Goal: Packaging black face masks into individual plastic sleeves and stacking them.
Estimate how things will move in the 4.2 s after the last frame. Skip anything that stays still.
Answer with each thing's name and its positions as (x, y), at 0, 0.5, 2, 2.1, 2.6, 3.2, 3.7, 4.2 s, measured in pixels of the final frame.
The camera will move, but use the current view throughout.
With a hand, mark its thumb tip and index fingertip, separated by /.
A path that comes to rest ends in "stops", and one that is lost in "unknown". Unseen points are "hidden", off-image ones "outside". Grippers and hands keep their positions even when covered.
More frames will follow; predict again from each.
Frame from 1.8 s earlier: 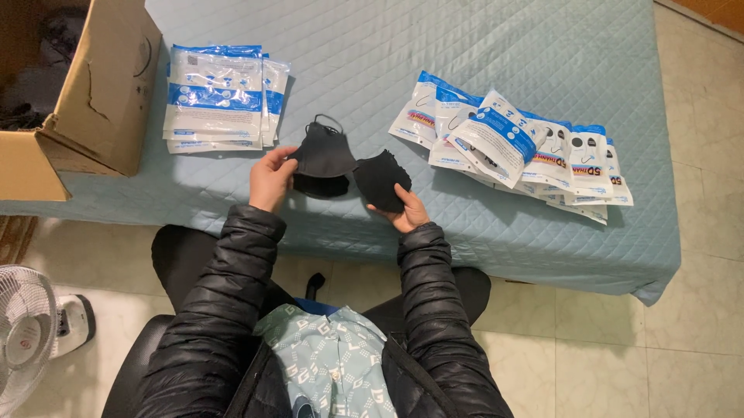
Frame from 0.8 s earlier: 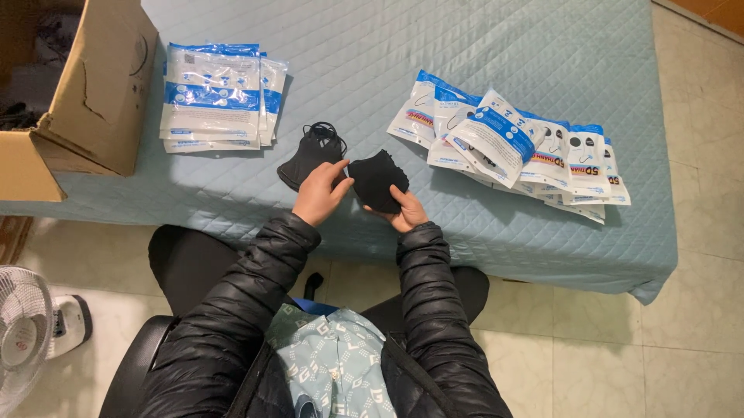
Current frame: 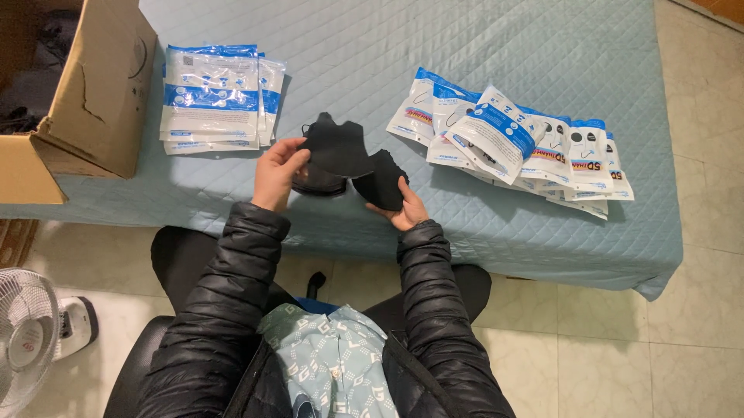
black face mask: (337, 150) (311, 162) (311, 162) (311, 162) hidden hidden hidden hidden
black face mask: hidden hidden hidden (373, 178) (325, 143) (308, 157) stops
left hand: (307, 153)/(305, 141) (290, 168)/(280, 151) (360, 193)/(355, 176) (354, 191)/(353, 167) (297, 154)/(298, 139) (320, 169)/(318, 150) (361, 191)/(358, 162) (361, 192)/(361, 170)
right hand: (402, 176)/(382, 173) (396, 181)/(387, 173) (388, 188)/(386, 173) (390, 187)/(386, 173) (400, 178)/(386, 172) (398, 179)/(385, 173) (394, 182)/(385, 172) (392, 182)/(384, 171)

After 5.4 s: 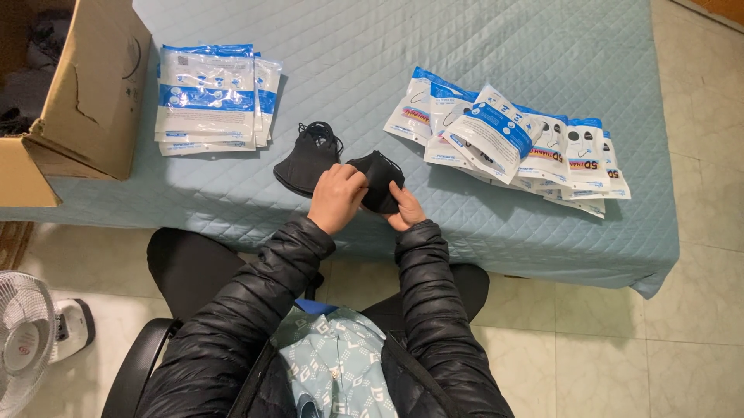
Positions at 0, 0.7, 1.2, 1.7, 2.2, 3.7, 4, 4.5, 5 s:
black face mask: hidden hidden hidden (356, 161) (312, 163) hidden hidden hidden hidden
left hand: (367, 188)/(360, 187) (349, 184)/(347, 180) (352, 188)/(351, 170) (324, 165)/(325, 155) (286, 170)/(282, 156) (285, 168)/(282, 154) (287, 169)/(280, 153) (351, 181)/(343, 158) (342, 178)/(344, 161)
right hand: (392, 183)/(382, 173) (394, 181)/(381, 172) (393, 181)/(383, 170) (391, 182)/(380, 173) (394, 181)/(384, 174) (405, 173)/(382, 172) (400, 176)/(382, 172) (393, 181)/(382, 171) (387, 185)/(382, 172)

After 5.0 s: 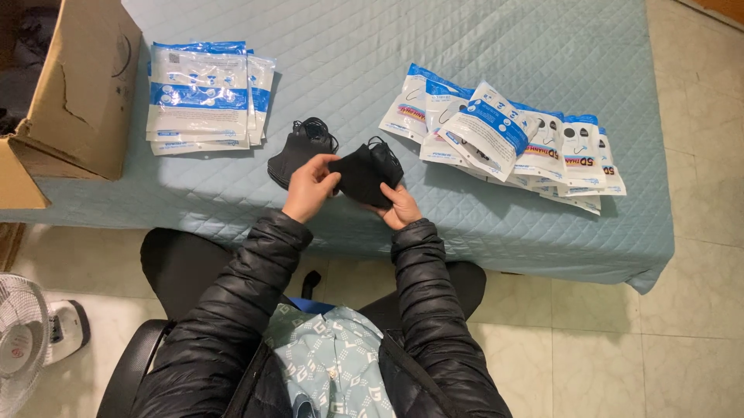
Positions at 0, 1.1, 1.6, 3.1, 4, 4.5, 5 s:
black face mask: (360, 174) (300, 156) (300, 156) hidden hidden hidden hidden
black face mask: hidden hidden hidden hidden hidden (327, 147) (297, 156)
left hand: (337, 177)/(338, 160) (345, 184)/(340, 156) (351, 180)/(350, 157) (279, 167)/(273, 149) (351, 181)/(345, 161) (297, 157)/(291, 150) (283, 166)/(274, 145)

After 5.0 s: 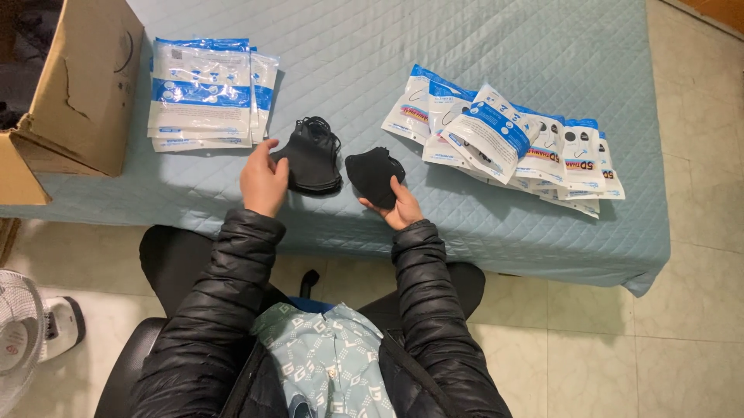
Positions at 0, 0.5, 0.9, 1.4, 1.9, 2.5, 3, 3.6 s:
black face mask: hidden hidden hidden (368, 173) (305, 156) (294, 150) (294, 150) hidden
black face mask: hidden hidden hidden hidden hidden hidden (363, 165) (308, 157)
left hand: (284, 164)/(277, 144) (350, 180)/(344, 156) (351, 180)/(346, 177) (338, 174)/(336, 173) (275, 163)/(271, 161) (338, 166)/(333, 148) (337, 158)/(337, 154) (282, 166)/(276, 152)

